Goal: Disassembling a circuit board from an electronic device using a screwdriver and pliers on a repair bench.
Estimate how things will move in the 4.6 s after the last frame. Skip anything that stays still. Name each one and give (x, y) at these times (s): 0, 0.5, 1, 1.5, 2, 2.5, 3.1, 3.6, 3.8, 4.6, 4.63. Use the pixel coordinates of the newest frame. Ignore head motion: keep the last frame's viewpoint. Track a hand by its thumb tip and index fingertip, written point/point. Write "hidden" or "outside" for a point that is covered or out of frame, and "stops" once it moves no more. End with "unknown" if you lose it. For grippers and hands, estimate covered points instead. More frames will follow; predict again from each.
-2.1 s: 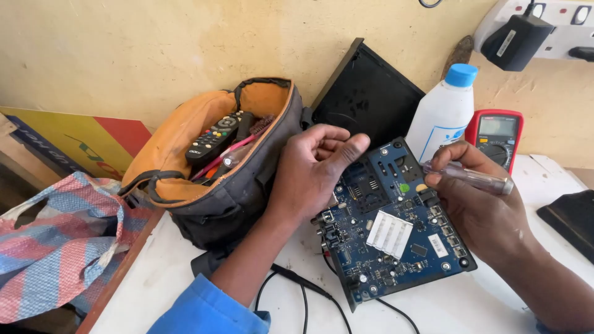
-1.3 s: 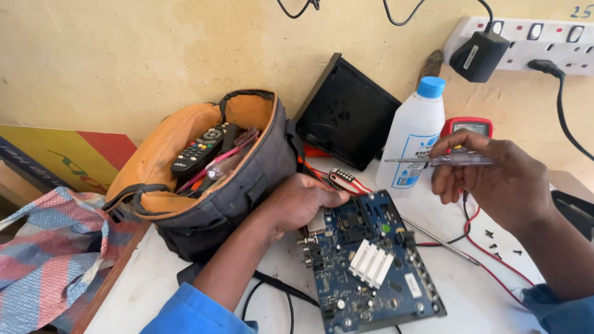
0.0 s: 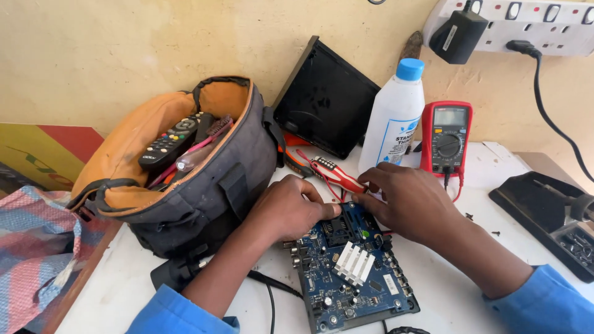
blue circuit board in black tray: (353, 266) (351, 263) (357, 253) (353, 252) (356, 257) (367, 256) (350, 246) (342, 248) stops
stars-and-stripes screwdriver: (360, 190) (366, 178) (403, 121) (403, 124) (453, 127) (461, 134) (469, 124) (474, 121) (476, 121) (470, 122) (470, 122)
left hand: (335, 211)/(323, 213) (327, 206)/(312, 214) (319, 215)/(302, 215) (323, 213)/(284, 232) (335, 203)/(308, 198) (395, 278)/(390, 256) (377, 258)/(369, 244) (375, 258)/(389, 267) (370, 256)/(384, 273) (374, 256)/(383, 226) (374, 256)/(383, 227)
right hand: (359, 196)/(361, 183) (364, 183)/(357, 164) (406, 149)/(390, 126) (457, 58)/(398, 118) (484, 70)/(449, 109) (523, 49)/(445, 120) (554, 56)/(457, 90) (548, 54)/(456, 95) (558, 54)/(454, 90) (548, 54)/(457, 90) (548, 53)/(456, 92)

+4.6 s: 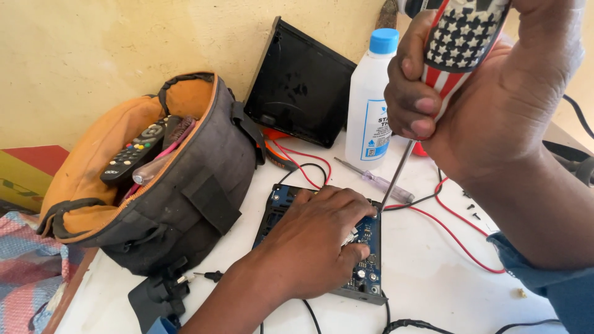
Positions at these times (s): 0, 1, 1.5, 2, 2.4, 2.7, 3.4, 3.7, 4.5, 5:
stars-and-stripes screwdriver: (438, 91) (425, 107) (425, 101) (440, 99) (440, 93) (428, 97) (419, 89) (451, 82) (531, 62) (486, 74)
left hand: (365, 249)/(372, 216) (365, 253)/(372, 214) (367, 253)/(366, 219) (392, 180)/(416, 169) (420, 161)/(397, 164) (431, 167)/(384, 165) (398, 165)/(395, 152) (401, 200)/(392, 172) (457, 203)/(465, 190) (378, 155)/(395, 150)
right hand: outside/(425, 57) outside/(437, 25) outside/(429, 17) outside/(436, 27) (432, 5)/outside (391, 42)/(408, 5) (369, 59)/(393, 26) (411, 4)/(431, 21) outside outside

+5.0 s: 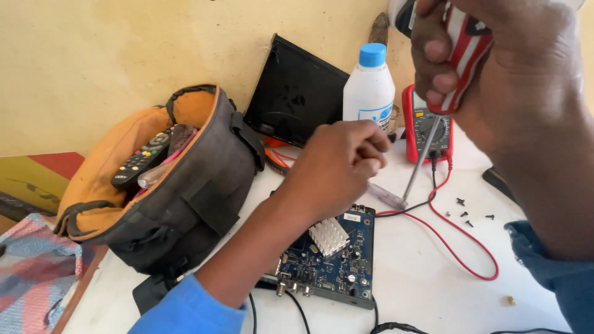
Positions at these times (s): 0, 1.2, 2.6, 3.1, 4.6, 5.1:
blue circuit board in black tray: (320, 250) (307, 251) (318, 250) (318, 250) (323, 258) (323, 258)
stars-and-stripes screwdriver: (453, 88) (223, 112) (249, 112) (204, 124) (234, 112) (244, 106)
left hand: (368, 163)/(385, 158) (259, 215)/(282, 185) (264, 220)/(284, 198) (266, 223)/(284, 200) (285, 171)/(267, 184) (271, 181)/(269, 178)
right hand: outside/(426, 16) (208, 18)/(216, 64) (244, 19)/(240, 46) (159, 27)/(191, 62) (181, 57)/(210, 36) (189, 71)/(215, 44)

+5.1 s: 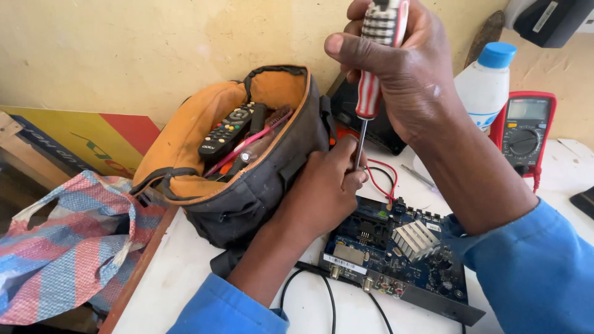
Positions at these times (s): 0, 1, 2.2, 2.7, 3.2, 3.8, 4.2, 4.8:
blue circuit board in black tray: (401, 253) (401, 253) (401, 253) (401, 253) (401, 253) (406, 249) (392, 235) (390, 231)
stars-and-stripes screwdriver: (370, 91) (376, 91) (570, 80) outside outside (581, 113) (535, 134) (531, 142)
left hand: (357, 172)/(358, 169) (364, 166)/(355, 164) (465, 211)/(481, 208) (552, 224)/(575, 208) (490, 198)/(483, 189) (407, 311)/(422, 188) (410, 302)/(395, 186) (412, 295)/(390, 186)
right hand: (328, 45)/(354, 21) (341, 37)/(363, 38) outside unknown

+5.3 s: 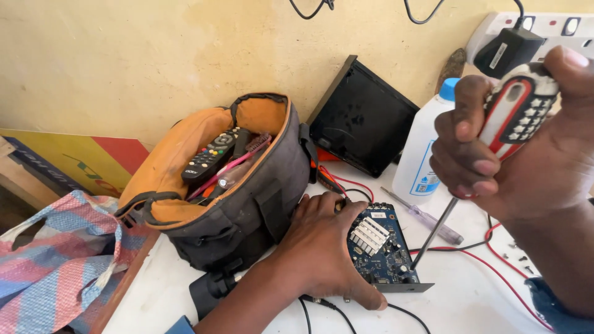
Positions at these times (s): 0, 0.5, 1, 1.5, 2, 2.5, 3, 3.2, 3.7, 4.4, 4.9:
blue circuit board in black tray: (364, 245) (352, 244) (352, 244) (352, 244) (352, 244) (352, 244) (352, 244) (352, 244) (361, 245) (361, 251) (361, 251)
stars-and-stripes screwdriver: (483, 162) (501, 172) (524, 172) (560, 178) (520, 166) (505, 161) (507, 170) (534, 166) (552, 156) (578, 151) outside
left hand: (380, 309)/(366, 199) (445, 254)/(459, 243) (450, 251)/(440, 258) (478, 246)/(441, 239) (444, 234)/(459, 229) (491, 236)/(439, 224) (461, 238)/(450, 218) (418, 239)/(430, 220) (409, 256)/(431, 225) (435, 267)/(438, 233) (521, 259)/(538, 245)
right hand: (561, 58)/(466, 134) (588, 69)/(522, 92) outside/(543, 87) outside/(530, 62) (508, 121)/(492, 75) (474, 135)/(462, 86) (463, 117)/(476, 120) (514, 89)/(520, 90) (550, 71)/(555, 88) (588, 56)/(592, 76) outside

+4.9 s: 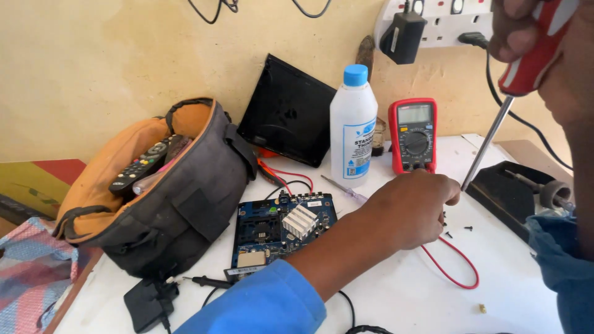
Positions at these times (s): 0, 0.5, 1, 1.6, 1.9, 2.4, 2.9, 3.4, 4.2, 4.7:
blue circuit board in black tray: (286, 234) (286, 234) (321, 230) (324, 230) (315, 229) (318, 231) (323, 229) (326, 229) (299, 234) (299, 234)
stars-and-stripes screwdriver: (524, 74) (482, 91) (324, 158) (306, 197) (308, 217) (291, 221) (299, 200) (240, 188) (236, 146) (275, 162)
left hand: (434, 221)/(451, 207) (322, 191)/(329, 175) (276, 194)/(289, 176) (294, 209)/(282, 190) (290, 207)/(282, 180) (294, 208)/(284, 183) (296, 209)/(286, 191) (299, 206)/(291, 196) (299, 224)/(279, 223) (293, 227)/(281, 232)
right hand: outside/(509, 18) outside/(471, 4) (334, 61)/(332, 88) (334, 132)/(324, 124) (326, 199)/(341, 162) (309, 159)/(322, 188) (303, 167)/(313, 140) (256, 67)/(244, 155) (256, 70)/(240, 97) (225, 160)/(245, 113)

